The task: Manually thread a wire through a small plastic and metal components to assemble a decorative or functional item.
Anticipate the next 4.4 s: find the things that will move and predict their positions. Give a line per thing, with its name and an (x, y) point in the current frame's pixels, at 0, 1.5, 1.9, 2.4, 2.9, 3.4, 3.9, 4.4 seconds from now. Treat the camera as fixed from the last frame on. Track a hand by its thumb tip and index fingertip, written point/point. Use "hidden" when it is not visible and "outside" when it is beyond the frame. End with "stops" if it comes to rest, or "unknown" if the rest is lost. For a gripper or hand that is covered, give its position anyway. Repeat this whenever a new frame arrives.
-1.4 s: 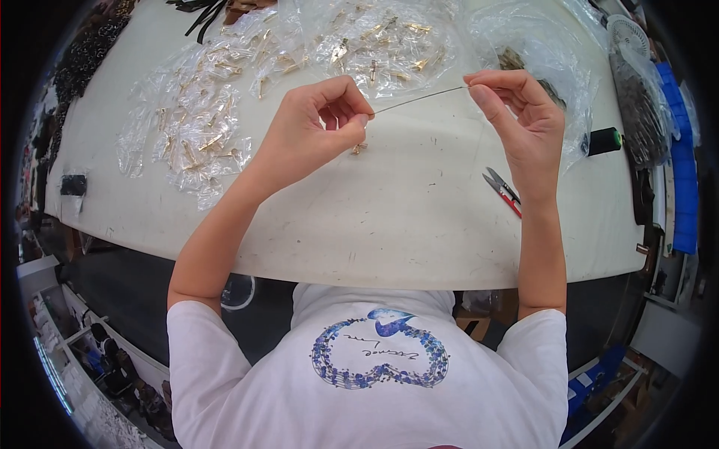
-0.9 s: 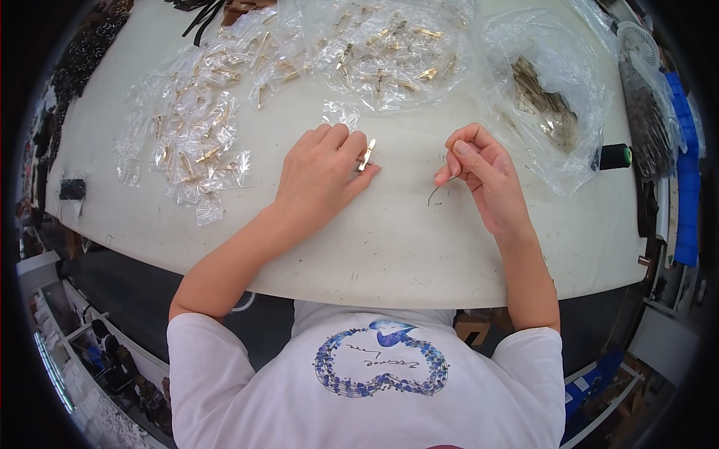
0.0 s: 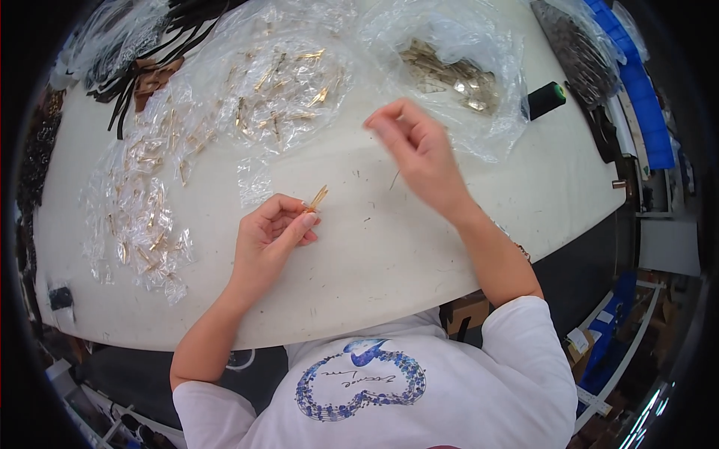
gold metal hair clip: (317, 201) (321, 184) (319, 181) (313, 188) (330, 198) (330, 202) (332, 209) (332, 211)
translucent triangular plastic piece: hidden (337, 188) (339, 187) (332, 206) (337, 197) (331, 194) (335, 201) (336, 200)
needle with dark thread: (395, 178) (386, 205) (386, 206) hidden hidden hidden hidden hidden
left hand: (310, 219)/(311, 214) (309, 198)/(325, 199) (309, 199)/(319, 202) (298, 198)/(313, 207) (317, 213)/(322, 216) (322, 215)/(323, 214) (323, 215)/(327, 201) (323, 218)/(324, 206)
right hand: (374, 129)/(373, 132) (349, 178)/(350, 181) (354, 176)/(354, 182) (354, 195)/(345, 187) (344, 193)/(344, 198) (350, 177)/(343, 185) (347, 192)/(344, 193) (346, 197)/(346, 197)

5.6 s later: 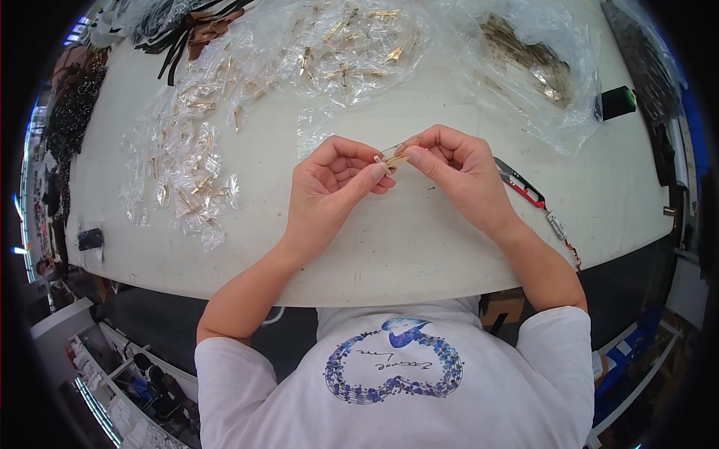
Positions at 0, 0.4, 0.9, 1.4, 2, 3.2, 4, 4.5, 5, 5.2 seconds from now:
gold metal hair clip: (390, 163) (377, 145) (383, 154) (386, 158) (388, 160) (398, 174) (391, 175) (384, 174) (389, 168) (380, 150)
translucent triangular plastic piece: (394, 154) (385, 132) (393, 140) (397, 145) (398, 146) (407, 168) hidden hidden (396, 160) (393, 142)
needle with dark thread: hidden hidden hidden hidden hidden hidden hidden hidden (396, 158) (413, 150)
left hand: (377, 168)/(376, 157) (358, 152)/(365, 147) (362, 159)/(371, 155) (366, 162)/(373, 159) (366, 162)/(377, 161) (380, 175)/(381, 169) (390, 185)/(389, 179) (384, 179)/(383, 176) (376, 167)/(375, 162) (368, 157)/(370, 152)
right hand: (414, 152)/(404, 150) (418, 155)/(399, 140) (406, 167)/(394, 157) (404, 170)/(394, 161) (404, 172)/(393, 165) (410, 173)/(397, 164) (409, 181)/(402, 173) (398, 177)/(395, 174) (424, 153)/(425, 146) (447, 137)/(438, 125)

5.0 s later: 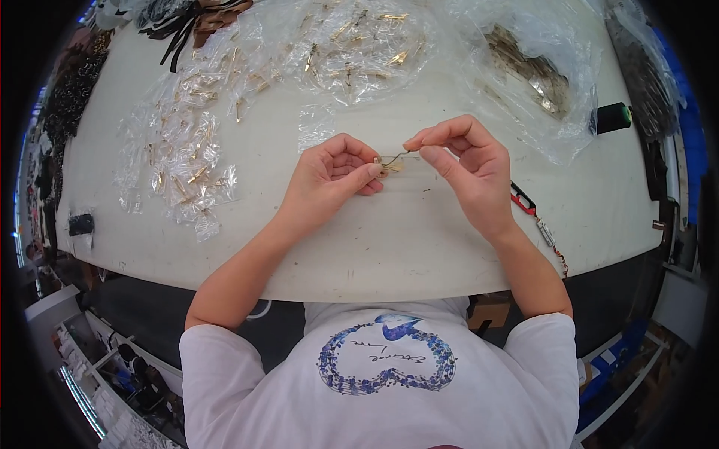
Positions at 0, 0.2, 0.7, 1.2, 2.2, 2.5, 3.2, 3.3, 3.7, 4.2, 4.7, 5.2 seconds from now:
gold metal hair clip: (388, 167) (380, 149) (373, 132) (387, 148) (390, 154) (388, 157) (377, 149) (374, 155) (374, 162) stops
translucent triangular plastic piece: (394, 159) (393, 142) (384, 118) (400, 135) (404, 139) (403, 147) (389, 140) (384, 141) (384, 147) (384, 150) (382, 148) (387, 152)
needle with dark thread: (395, 157) (413, 150) (387, 186) (386, 192) (385, 197) (386, 195) (377, 185) (364, 186) (356, 185) (357, 184) (416, 138) (424, 171)
left hand: (375, 165)/(374, 160) (368, 155)/(370, 150) (357, 139)/(364, 132) (370, 152)/(373, 147) (374, 156)/(376, 149) (377, 164)/(375, 151) (363, 152)/(370, 151) (359, 151)/(370, 152) (361, 160)/(372, 157) (363, 165)/(371, 158) (362, 161)/(370, 159) (367, 163)/(375, 162)
right hand: (424, 154)/(425, 147) (447, 141)/(439, 128) (411, 174)/(406, 155) (402, 175)/(401, 156) (398, 179)/(395, 160) (399, 178)/(395, 160) (430, 141)/(426, 133) (421, 150)/(415, 142) (416, 161)/(417, 152) (410, 175)/(408, 164) (455, 138)/(453, 138) (489, 151)/(488, 152)

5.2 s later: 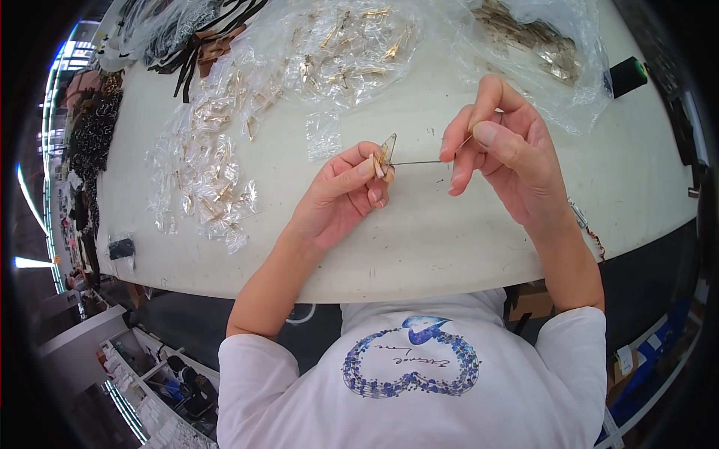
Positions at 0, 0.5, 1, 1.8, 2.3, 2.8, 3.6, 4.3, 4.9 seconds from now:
gold metal hair clip: (380, 164) (366, 179) (361, 196) (363, 196) (365, 187) (402, 200) (360, 156) (386, 164) (367, 153)
translucent triangular plastic piece: (388, 148) (373, 172) (369, 191) hidden hidden (412, 195) (364, 139) (397, 156) (379, 141)
needle with dark thread: (420, 163) (384, 179) (388, 201) (387, 201) (388, 190) (402, 185) (400, 137) (402, 173) (402, 137)
left hand: (367, 163)/(378, 160) (353, 178)/(363, 176) (353, 194)/(361, 188) (356, 193)/(363, 188) (357, 185)/(365, 180) (391, 198)/(392, 188) (345, 157)/(357, 154) (371, 164)/(373, 161) (351, 154)/(357, 152)
right hand: (479, 130)/(480, 132) (413, 183)/(402, 178) (399, 218)/(403, 189) (402, 218)/(401, 198) (398, 204)/(402, 185) (411, 176)/(391, 169) (476, 90)/(461, 88) (411, 186)/(410, 187) (444, 118)/(432, 119)

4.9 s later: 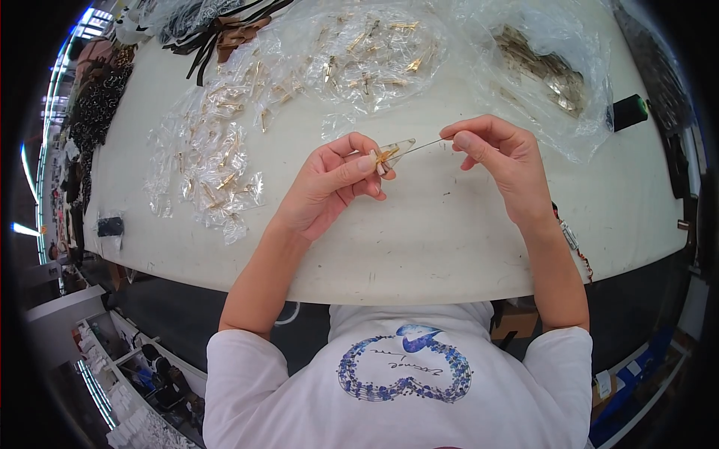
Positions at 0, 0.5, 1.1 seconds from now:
gold metal hair clip: (384, 158) (402, 180) (405, 179)
translucent triangular plastic piece: (397, 148) (418, 173) (422, 176)
needle with dark thread: (419, 147) (438, 157) (407, 171)
left hand: (369, 157)/(374, 156) (390, 179)/(388, 169) (390, 180)/(389, 167)
right hand: (461, 134)/(449, 133) (497, 119)/(481, 124) (432, 178)/(422, 168)

